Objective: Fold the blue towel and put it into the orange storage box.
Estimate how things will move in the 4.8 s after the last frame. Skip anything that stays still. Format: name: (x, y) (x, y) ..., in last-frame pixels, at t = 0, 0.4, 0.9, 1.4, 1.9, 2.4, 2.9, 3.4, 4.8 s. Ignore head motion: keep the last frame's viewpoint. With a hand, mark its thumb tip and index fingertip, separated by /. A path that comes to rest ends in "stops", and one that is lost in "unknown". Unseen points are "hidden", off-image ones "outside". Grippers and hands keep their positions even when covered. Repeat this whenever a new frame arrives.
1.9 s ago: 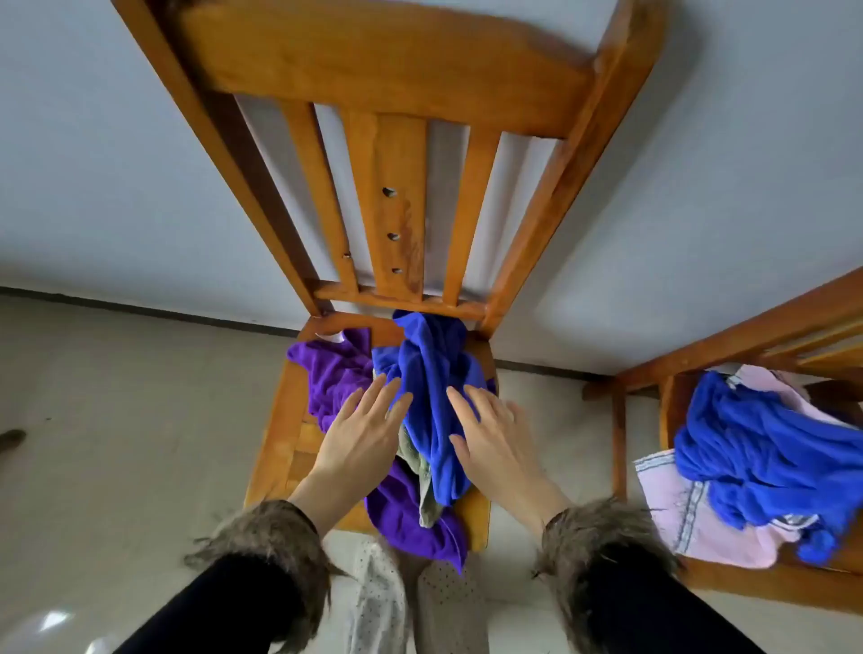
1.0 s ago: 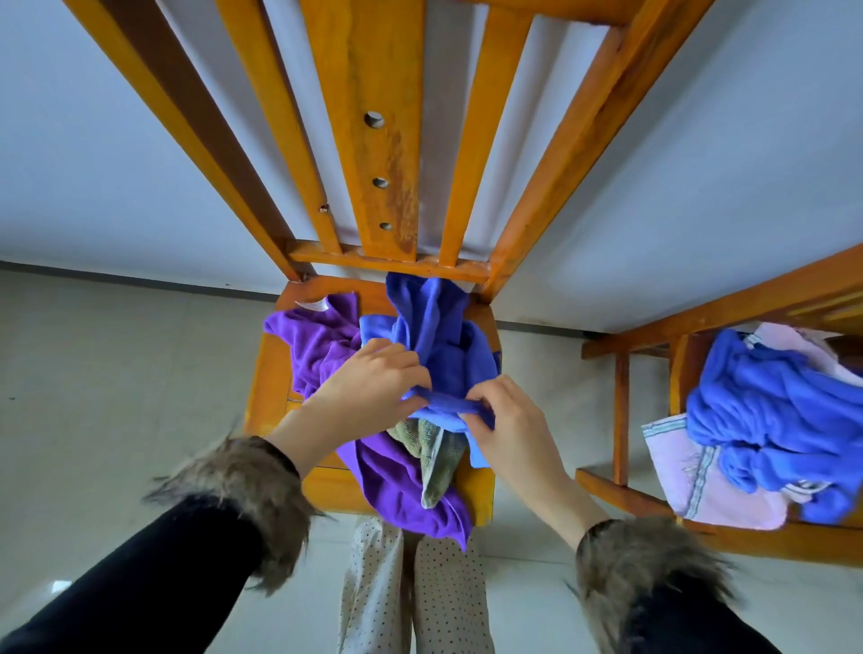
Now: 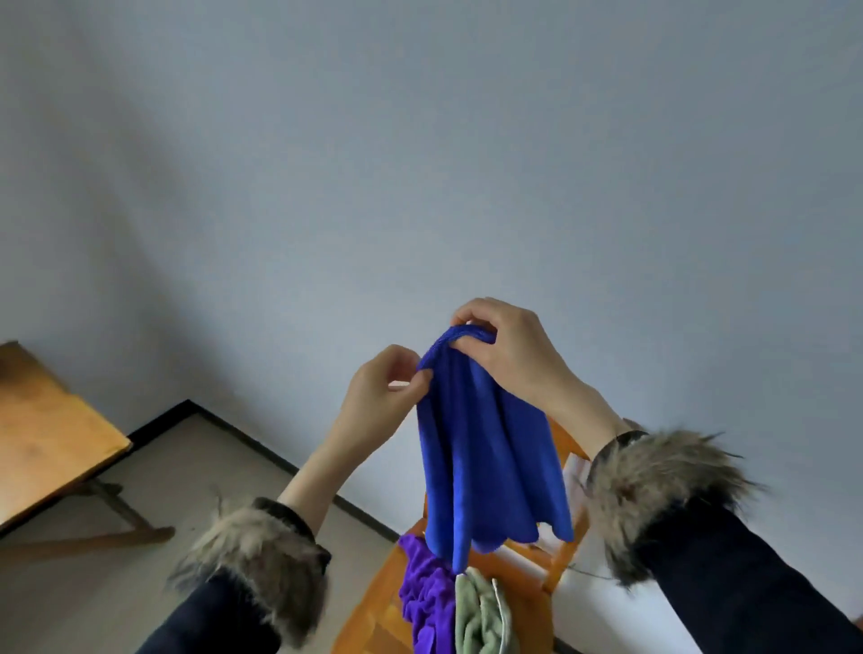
blue towel: (488, 452) (151, 472) outside outside outside outside outside outside outside
left hand: (424, 371)/(428, 375) (68, 363)/(57, 368) outside outside outside outside outside outside outside
right hand: (453, 337)/(448, 336) (119, 325)/(171, 334) outside outside outside outside outside outside outside

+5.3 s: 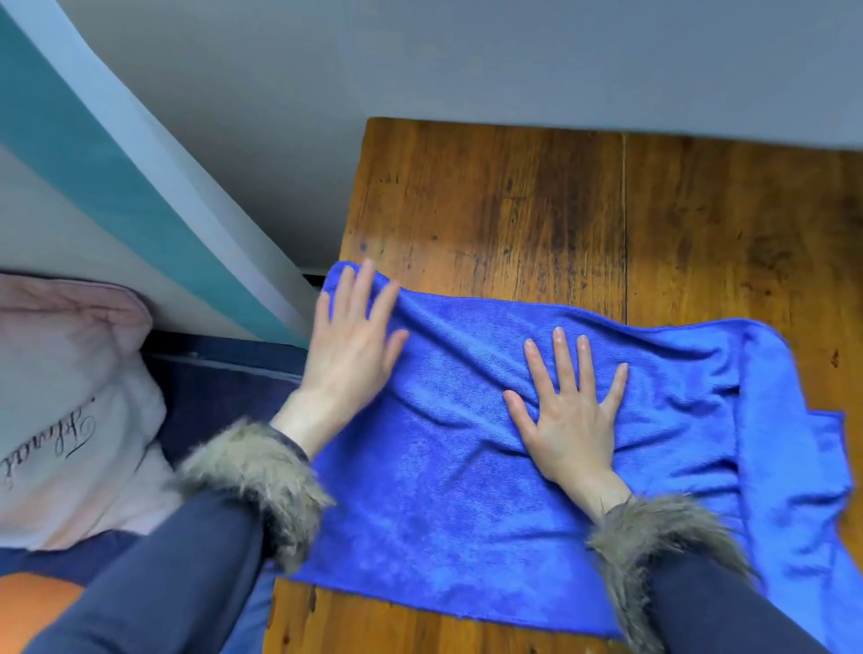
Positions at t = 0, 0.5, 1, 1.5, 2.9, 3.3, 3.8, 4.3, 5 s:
blue towel: (553, 465) (550, 467) (589, 450) (601, 447) (697, 450) (745, 483) (681, 474) (667, 460) (639, 472)
left hand: (401, 330)/(387, 282) (545, 408)/(533, 345) (659, 412)/(650, 351) (753, 445)/(739, 383) outside outside outside (816, 536)/(821, 540) (633, 524)/(652, 538)
right hand: (510, 392)/(529, 344) (675, 409)/(707, 361) (757, 384)/(754, 343) (859, 428)/(856, 431) outside outside outside outside (767, 339)/(794, 345)

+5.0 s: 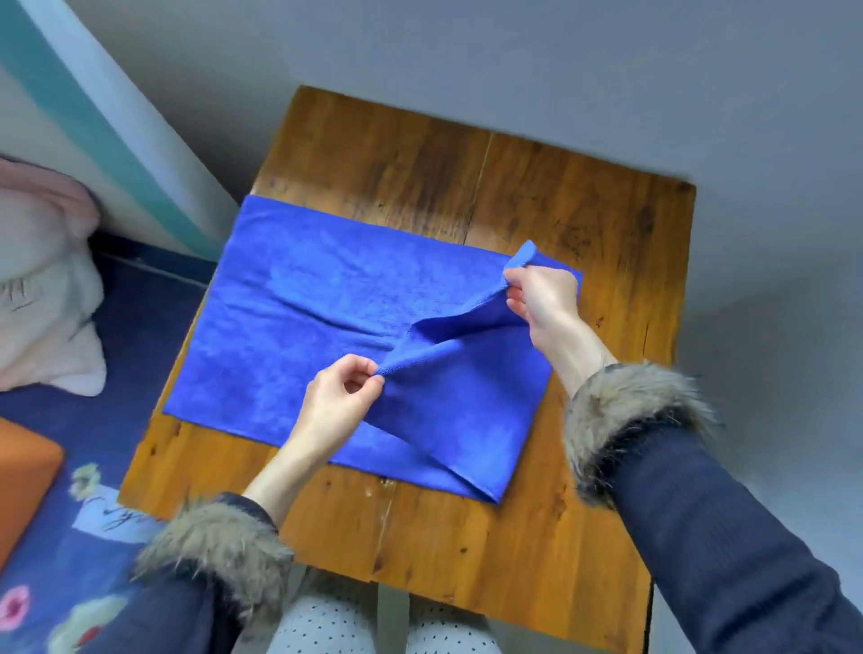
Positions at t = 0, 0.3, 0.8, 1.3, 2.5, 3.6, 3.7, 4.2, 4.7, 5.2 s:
blue towel: (391, 344) (315, 335) (325, 328) (371, 356) (433, 411) (432, 391) (432, 393) (432, 394) (418, 386) (414, 120)
left hand: (380, 376)/(382, 379) (240, 345)/(226, 351) (236, 386)/(208, 356) (278, 338)/(266, 294) (360, 317)/(346, 302) (342, 270)/(340, 269) (348, 276)/(341, 272) (356, 279)/(340, 275) (328, 241)/(321, 243) outside
right hand: (507, 277)/(509, 277) (345, 227)/(347, 224) (356, 294)/(368, 257) (420, 367)/(454, 316) (524, 324)/(541, 317) (539, 270)/(536, 274) (537, 272)/(535, 276) (511, 285)/(514, 289) (568, 281)/(564, 294) (819, 41)/(804, 32)

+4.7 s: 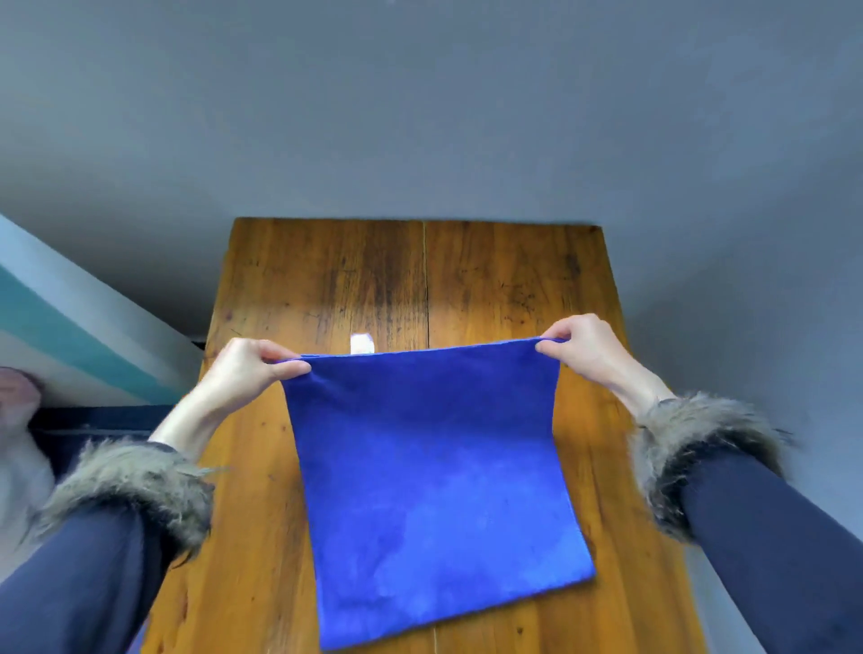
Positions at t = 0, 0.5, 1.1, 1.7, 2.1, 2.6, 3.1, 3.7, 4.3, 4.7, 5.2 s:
blue towel: (434, 479) (405, 287) (399, 264) (355, 215) (332, 215) (346, 317) (371, 231) (408, 238) (423, 502) (423, 464) (419, 450)
left hand: (309, 363)/(303, 366) (116, 153)/(141, 149) outside outside outside outside (99, 82)/(99, 84) (166, 183)/(168, 177) (272, 492)/(280, 497) (296, 403)/(299, 400) (308, 381)/(310, 384)
right hand: (537, 341)/(537, 353) (686, 178)/(674, 172) outside outside outside (731, 121)/(708, 113) (636, 92)/(626, 80) (652, 202)/(657, 181) (585, 501)/(571, 496) (557, 410)/(548, 404) (538, 387)/(531, 382)

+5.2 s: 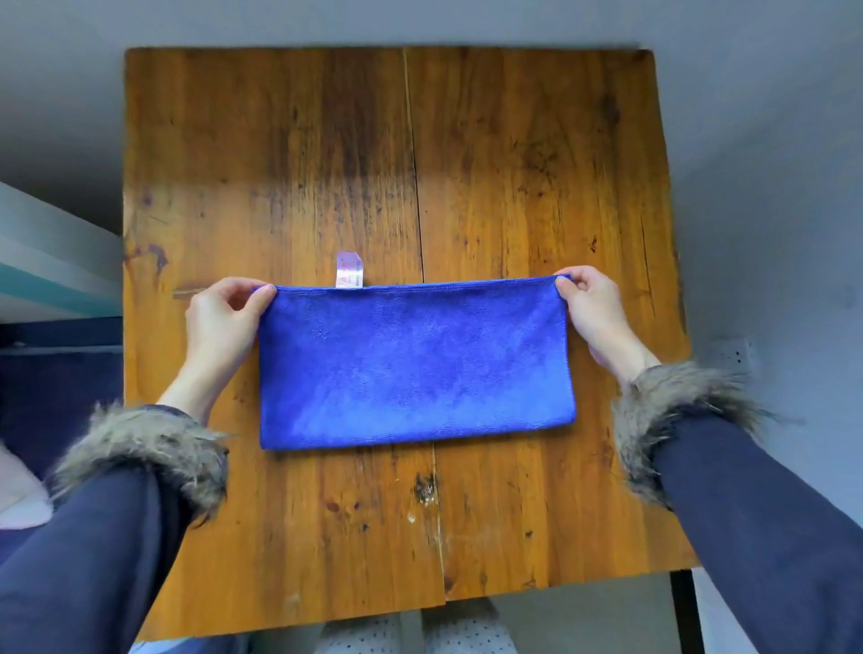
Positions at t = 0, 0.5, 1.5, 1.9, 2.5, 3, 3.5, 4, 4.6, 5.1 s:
blue towel: (415, 361) (415, 361) (415, 361) (421, 360) (411, 362) (409, 365) (485, 366) (495, 358) (483, 352) (482, 353)
left hand: (267, 285)/(271, 289) (401, 345)/(399, 304) (299, 394)/(314, 360) (275, 369)/(263, 372) (270, 372)/(278, 360) (284, 368)/(296, 344) (488, 367)/(481, 350) (543, 356)/(550, 352) (486, 379)/(473, 333) (499, 385)/(480, 335)
right hand: (558, 280)/(549, 274) (447, 334)/(453, 295) (460, 387)/(471, 342) (380, 391)/(394, 337) (384, 373)/(394, 321) (383, 376)/(397, 324) (549, 402)/(536, 386) (564, 389)/(540, 378) (540, 312)/(538, 309) (536, 382)/(550, 366)

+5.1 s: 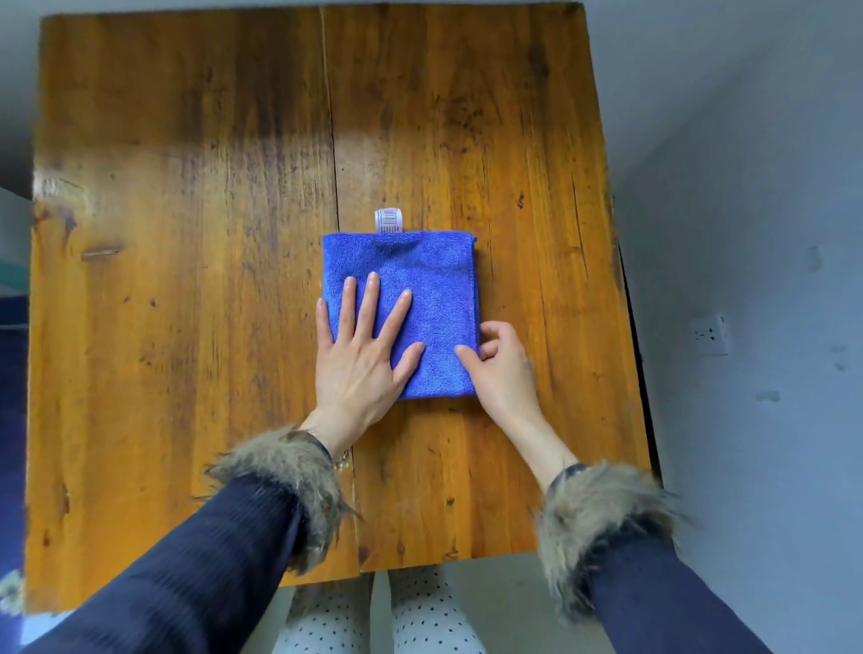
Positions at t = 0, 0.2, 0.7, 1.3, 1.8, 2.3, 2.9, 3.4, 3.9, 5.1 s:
blue towel: (402, 314) (402, 314) (402, 314) (402, 314) (401, 316) (394, 322) (104, 363) hidden outside outside
left hand: (416, 345)/(399, 295) (410, 346)/(397, 302) (383, 295)/(372, 249) (326, 295)/(309, 267) (353, 306)/(339, 304) (334, 314)/(327, 299) outside unknown
right hand: (457, 342)/(475, 327) (473, 346)/(492, 314) (419, 282)/(434, 235) (466, 296)/(487, 274) (451, 299)/(463, 318) (446, 307)/(448, 302) (222, 297)/(196, 278) unknown

